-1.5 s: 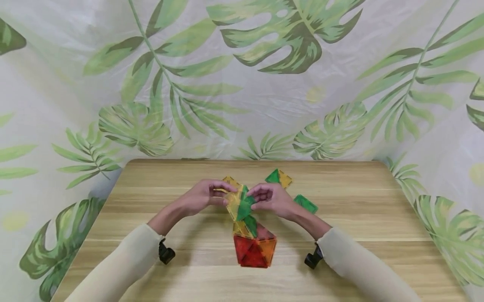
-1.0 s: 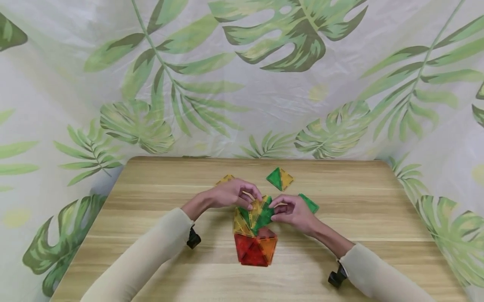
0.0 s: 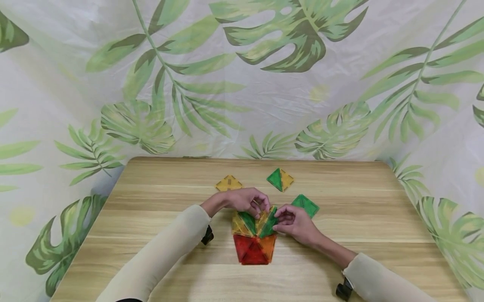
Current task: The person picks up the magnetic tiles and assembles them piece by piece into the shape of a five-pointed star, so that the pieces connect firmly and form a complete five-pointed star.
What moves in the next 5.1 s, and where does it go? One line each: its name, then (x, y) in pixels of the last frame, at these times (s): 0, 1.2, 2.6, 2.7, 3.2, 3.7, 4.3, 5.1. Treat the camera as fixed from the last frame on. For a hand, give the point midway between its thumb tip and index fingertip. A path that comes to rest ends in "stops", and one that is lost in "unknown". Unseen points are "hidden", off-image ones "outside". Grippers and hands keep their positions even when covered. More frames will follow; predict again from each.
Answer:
red-based magnetic tile star assembly: (254, 242) (248, 237) (251, 231) stops
green and yellow magnetic tile piece: (267, 221) (258, 218) (236, 225) stops
left hand: (254, 215) (251, 207) (217, 220) (216, 218) (208, 185) (207, 183) (212, 187) (217, 185)
right hand: (265, 222) (248, 229) (250, 219) (249, 217) (242, 190) (236, 185) stops

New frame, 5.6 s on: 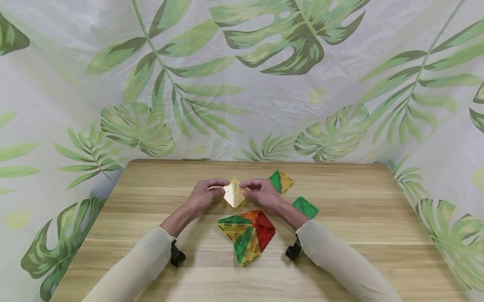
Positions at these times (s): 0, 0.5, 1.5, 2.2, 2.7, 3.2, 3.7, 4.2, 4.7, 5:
green and yellow magnetic tile piece: (234, 226) (234, 226) (234, 226) (233, 227) (234, 230) (247, 238) (256, 240) stops
yellow magnetic tile piece: (234, 193) (244, 200) (247, 208) (247, 208) (244, 211) (238, 218) (239, 226) stops
left hand: (219, 187) (228, 196) (232, 205) (240, 196) (235, 199) (222, 211) (223, 221) (239, 186) (248, 179) (251, 182)
right hand: (233, 190) (242, 194) (244, 203) (244, 219) (243, 224) (255, 220) (257, 219) (275, 189) (281, 181) (278, 182)

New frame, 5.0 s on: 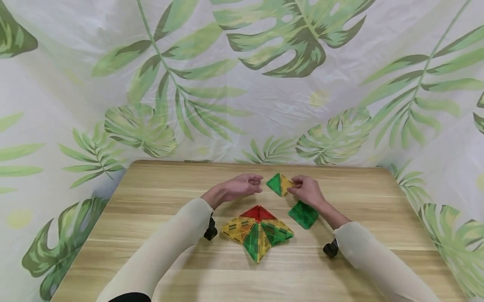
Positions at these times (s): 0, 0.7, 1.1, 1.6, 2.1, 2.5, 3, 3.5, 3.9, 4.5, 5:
green and yellow magnetic tile piece: (280, 185) (275, 185) (273, 186) (270, 188) (264, 187) (257, 189) (250, 199) (246, 202) (245, 204) (239, 204) (239, 204)
left hand: (253, 184) (256, 183) (255, 182) (254, 184) (249, 184) (241, 187) (234, 198) (231, 202) (230, 206) (226, 199) (254, 193)
right hand: (280, 184) (275, 186) (272, 186) (267, 188) (265, 185) (258, 186) (251, 194) (247, 197) (244, 199) (253, 197) (283, 198)

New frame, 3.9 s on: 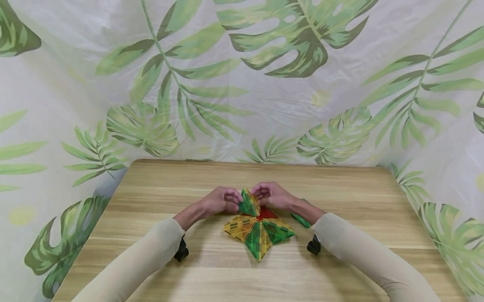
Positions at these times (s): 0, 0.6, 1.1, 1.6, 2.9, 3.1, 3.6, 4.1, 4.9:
green magnetic tile piece: (302, 218) (302, 218) (302, 218) (304, 212) (301, 209) (301, 209) (298, 204) (286, 202) (272, 204)
left hand: (232, 205) (228, 198) (255, 192) (274, 199) (282, 204) (282, 204) (279, 199) (271, 194) (260, 196)
right hand: (246, 198) (254, 196) (285, 197) (299, 207) (293, 209) (293, 211) (295, 204) (287, 203) (272, 205)

